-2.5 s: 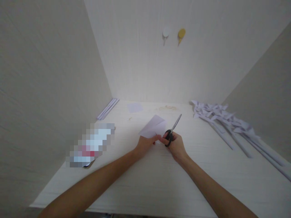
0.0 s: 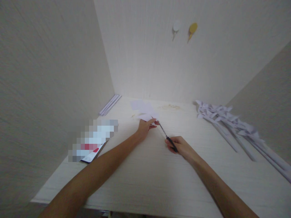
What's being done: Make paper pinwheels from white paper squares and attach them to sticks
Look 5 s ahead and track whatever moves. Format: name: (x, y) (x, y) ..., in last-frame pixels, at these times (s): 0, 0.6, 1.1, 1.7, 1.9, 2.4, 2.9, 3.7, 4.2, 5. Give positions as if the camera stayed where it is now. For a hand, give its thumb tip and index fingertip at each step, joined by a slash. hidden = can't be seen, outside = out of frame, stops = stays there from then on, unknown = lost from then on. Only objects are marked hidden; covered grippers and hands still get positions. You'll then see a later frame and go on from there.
black-handled scissors: (167, 138) (167, 138) (167, 138) (166, 137) (166, 137) (167, 136) (183, 127) (182, 128) (193, 127) (183, 128)
creased white paper square with slits: (147, 117) (148, 117) (147, 117) (147, 116) (147, 117) (146, 116) (161, 122) (164, 119) (167, 122) (159, 120)
left hand: (157, 119)/(156, 120) (156, 119)/(156, 120) (156, 119)/(156, 120) (156, 119)/(156, 120) (156, 119)/(156, 120) (155, 118)/(155, 118) (168, 130)/(167, 131) (160, 121)/(159, 121) (168, 130)/(167, 129) (167, 127)/(165, 128)
right hand: (164, 140)/(172, 151) (165, 140)/(172, 151) (164, 140)/(172, 150) (163, 139)/(169, 151) (162, 139)/(169, 150) (163, 139)/(169, 149) (172, 130)/(173, 132) (171, 132)/(174, 132) (179, 128)/(182, 129) (171, 132)/(174, 133)

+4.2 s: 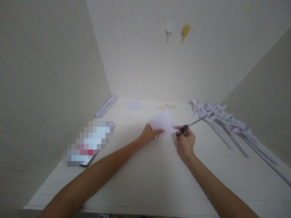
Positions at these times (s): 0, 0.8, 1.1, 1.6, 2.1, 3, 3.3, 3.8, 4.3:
black-handled scissors: (188, 126) (179, 127) (177, 128) (178, 128) (178, 128) (165, 137) stops
creased white paper square with slits: (163, 122) (155, 120) (156, 120) (157, 120) (158, 121) (144, 113) stops
left hand: (164, 130)/(163, 128) (164, 127)/(161, 128) (164, 127)/(161, 127) (165, 128)/(162, 127) (166, 129)/(163, 128) (153, 119)/(153, 118) stops
right hand: (176, 128)/(178, 128) (167, 132)/(170, 133) (164, 134)/(168, 133) (165, 133)/(169, 133) (165, 133)/(170, 133) (162, 139)/(170, 151) stops

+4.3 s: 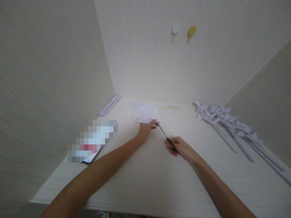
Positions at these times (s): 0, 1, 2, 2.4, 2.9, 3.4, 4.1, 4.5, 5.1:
black-handled scissors: (167, 139) (169, 135) (182, 129) stops
creased white paper square with slits: (147, 114) (146, 115) (159, 121) (159, 121) (159, 120) (161, 120) (160, 120) (159, 120) (158, 120)
left hand: (156, 119)/(156, 121) (156, 120)/(154, 120) (168, 129)/(166, 131) (168, 129)/(166, 131) (168, 130)/(166, 131) (169, 131)/(167, 129) (168, 130)/(166, 128) (168, 129)/(165, 127) (167, 129)/(165, 130)
right hand: (164, 140)/(172, 151) (164, 137)/(170, 148) (168, 134)/(172, 133) (168, 134)/(172, 134) (170, 132)/(173, 135) (170, 132)/(173, 135) stops

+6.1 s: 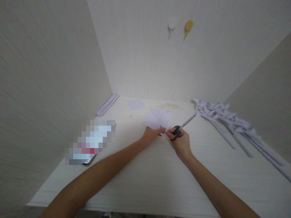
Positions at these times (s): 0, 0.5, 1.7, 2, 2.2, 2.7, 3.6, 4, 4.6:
black-handled scissors: (181, 127) (180, 127) (180, 127) (186, 126) (194, 126) (185, 126) (182, 126) stops
creased white paper square with slits: (157, 120) (156, 119) (161, 119) (163, 119) (167, 121) (160, 118) (162, 122) stops
left hand: (166, 128)/(164, 129) (165, 127)/(163, 128) (162, 123)/(161, 125) (157, 121)/(158, 121) (164, 128)/(164, 128) (162, 123)/(161, 124) (165, 127)/(162, 130) stops
right hand: (167, 133)/(171, 131) (167, 132)/(171, 132) (167, 132)/(171, 132) (173, 128)/(176, 130) (179, 126)/(183, 128) (172, 129)/(176, 130) (168, 131)/(172, 132) stops

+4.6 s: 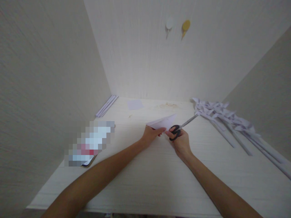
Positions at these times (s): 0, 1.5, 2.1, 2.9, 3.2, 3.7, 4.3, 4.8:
black-handled scissors: (181, 127) (179, 126) (164, 135) stops
creased white paper square with slits: (162, 123) (154, 117) (145, 112) stops
left hand: (166, 128)/(162, 132) (158, 122)/(155, 127) (152, 117)/(151, 115) (153, 118)/(151, 115) (153, 118)/(151, 114) (153, 118)/(152, 115) (153, 118)/(152, 117) (152, 118)/(153, 119)
right hand: (166, 131)/(171, 131) (167, 130)/(169, 131) (162, 138)/(164, 147) stops

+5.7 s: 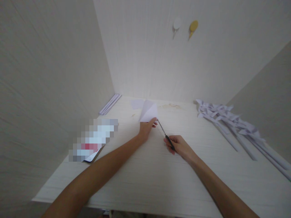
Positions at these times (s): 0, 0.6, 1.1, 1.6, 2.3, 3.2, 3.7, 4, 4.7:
black-handled scissors: (166, 136) (170, 130) (183, 126) (182, 127) (183, 127) (194, 126) (184, 127) (182, 126) (179, 128)
creased white paper square with slits: (149, 111) (149, 112) (165, 121) (166, 123) (166, 122) (168, 125) (169, 119) (166, 121) (161, 118)
left hand: (156, 118)/(156, 119) (157, 118)/(158, 119) (169, 130)/(169, 130) (169, 130)/(168, 132) (168, 127)/(166, 126) (166, 128)/(165, 131) (167, 126)/(166, 129) (169, 130)/(168, 129) (166, 125)/(163, 123)
right hand: (163, 139)/(170, 147) (166, 135)/(170, 142) (172, 130)/(174, 131) (170, 133)/(173, 131) (170, 133)/(174, 131) (180, 127)/(183, 128) (171, 130)/(175, 132) (172, 131)/(175, 132) (167, 135)/(171, 131)

